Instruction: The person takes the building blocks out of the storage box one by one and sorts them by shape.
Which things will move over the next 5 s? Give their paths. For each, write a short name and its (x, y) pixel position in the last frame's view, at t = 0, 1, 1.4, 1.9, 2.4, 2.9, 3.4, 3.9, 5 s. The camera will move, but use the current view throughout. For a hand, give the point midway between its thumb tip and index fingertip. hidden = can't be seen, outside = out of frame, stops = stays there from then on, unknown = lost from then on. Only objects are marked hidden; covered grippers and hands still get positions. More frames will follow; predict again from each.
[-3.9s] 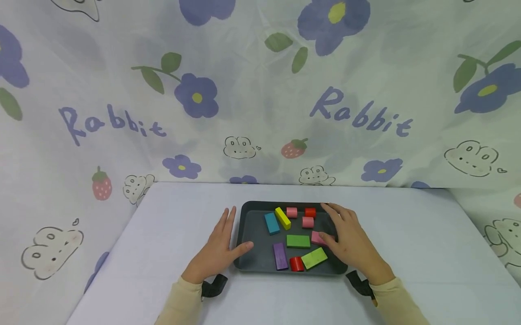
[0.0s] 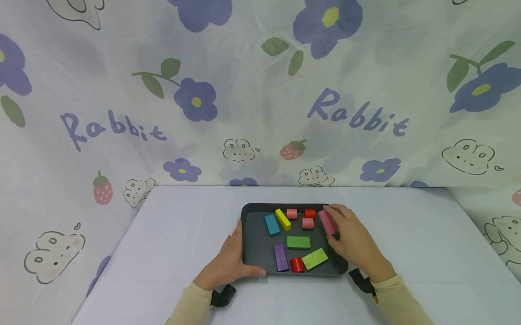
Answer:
pink rectangular block: (328, 223) (338, 213) (342, 208) (350, 207) (347, 205) (345, 200) stops
right hand: (320, 224) (331, 214) (334, 209) (343, 207) (341, 204) (339, 199) (336, 198) (336, 201) (336, 203)

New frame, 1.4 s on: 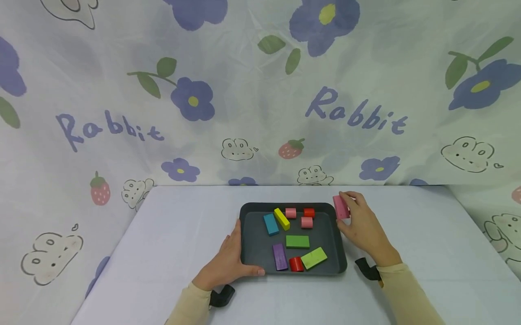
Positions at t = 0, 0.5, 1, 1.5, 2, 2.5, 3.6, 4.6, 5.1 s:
right hand: (333, 208) (342, 206) (340, 203) (337, 198) (335, 197) (335, 200) (335, 202) (313, 215) (298, 227)

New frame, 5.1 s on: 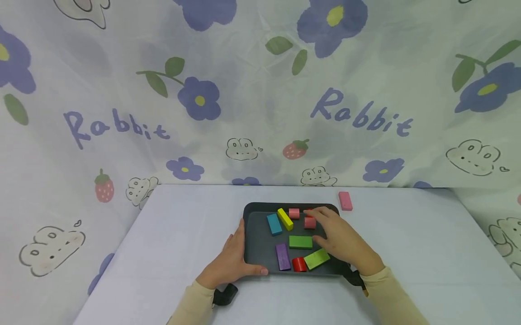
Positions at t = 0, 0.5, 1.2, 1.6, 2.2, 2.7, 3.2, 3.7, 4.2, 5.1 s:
green rectangular block: (300, 241) (300, 241) (298, 238) (299, 241) (300, 243) (301, 243) (302, 241) (306, 234) (317, 225) (332, 208)
right hand: (301, 227) (292, 242) (289, 251) (291, 247) (291, 247) (291, 247) (291, 244) (296, 237) (304, 226) (322, 209)

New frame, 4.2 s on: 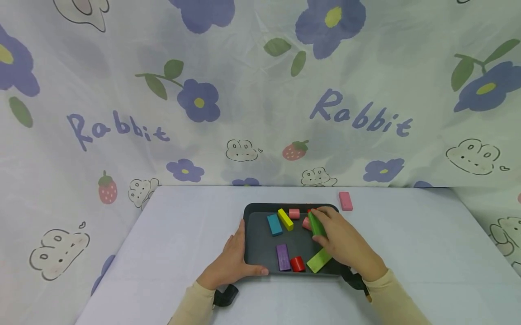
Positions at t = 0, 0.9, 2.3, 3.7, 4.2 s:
green rectangular block: (317, 226) (332, 208) (353, 197) (356, 201) (356, 201)
right hand: (305, 226) (322, 209) (345, 197) (347, 202) (347, 203)

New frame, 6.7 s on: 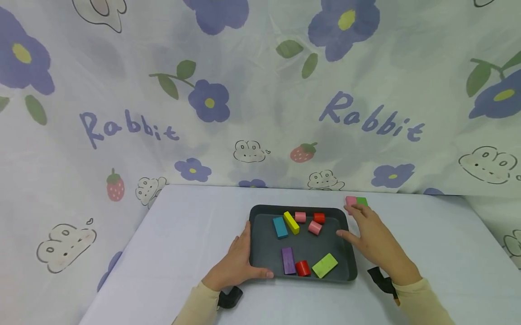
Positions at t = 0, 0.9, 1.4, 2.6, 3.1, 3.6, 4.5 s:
lime green rectangular block: (325, 265) (325, 265) (325, 265) (322, 257) (323, 255) (324, 251) (334, 237)
right hand: (336, 221) (318, 244) (317, 250) (313, 261) (313, 261) (316, 256) (326, 238)

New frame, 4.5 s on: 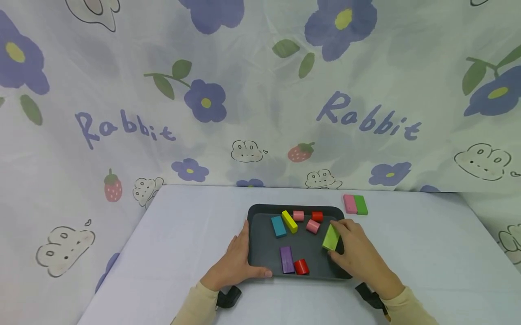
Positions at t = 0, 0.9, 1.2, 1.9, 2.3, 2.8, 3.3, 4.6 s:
lime green rectangular block: (331, 237) (340, 231) (344, 228) (353, 223) (359, 218) (367, 213) (373, 209) (372, 203)
right hand: (324, 239) (335, 231) (338, 228) (348, 224) (353, 220) (360, 214) (365, 210) (364, 204)

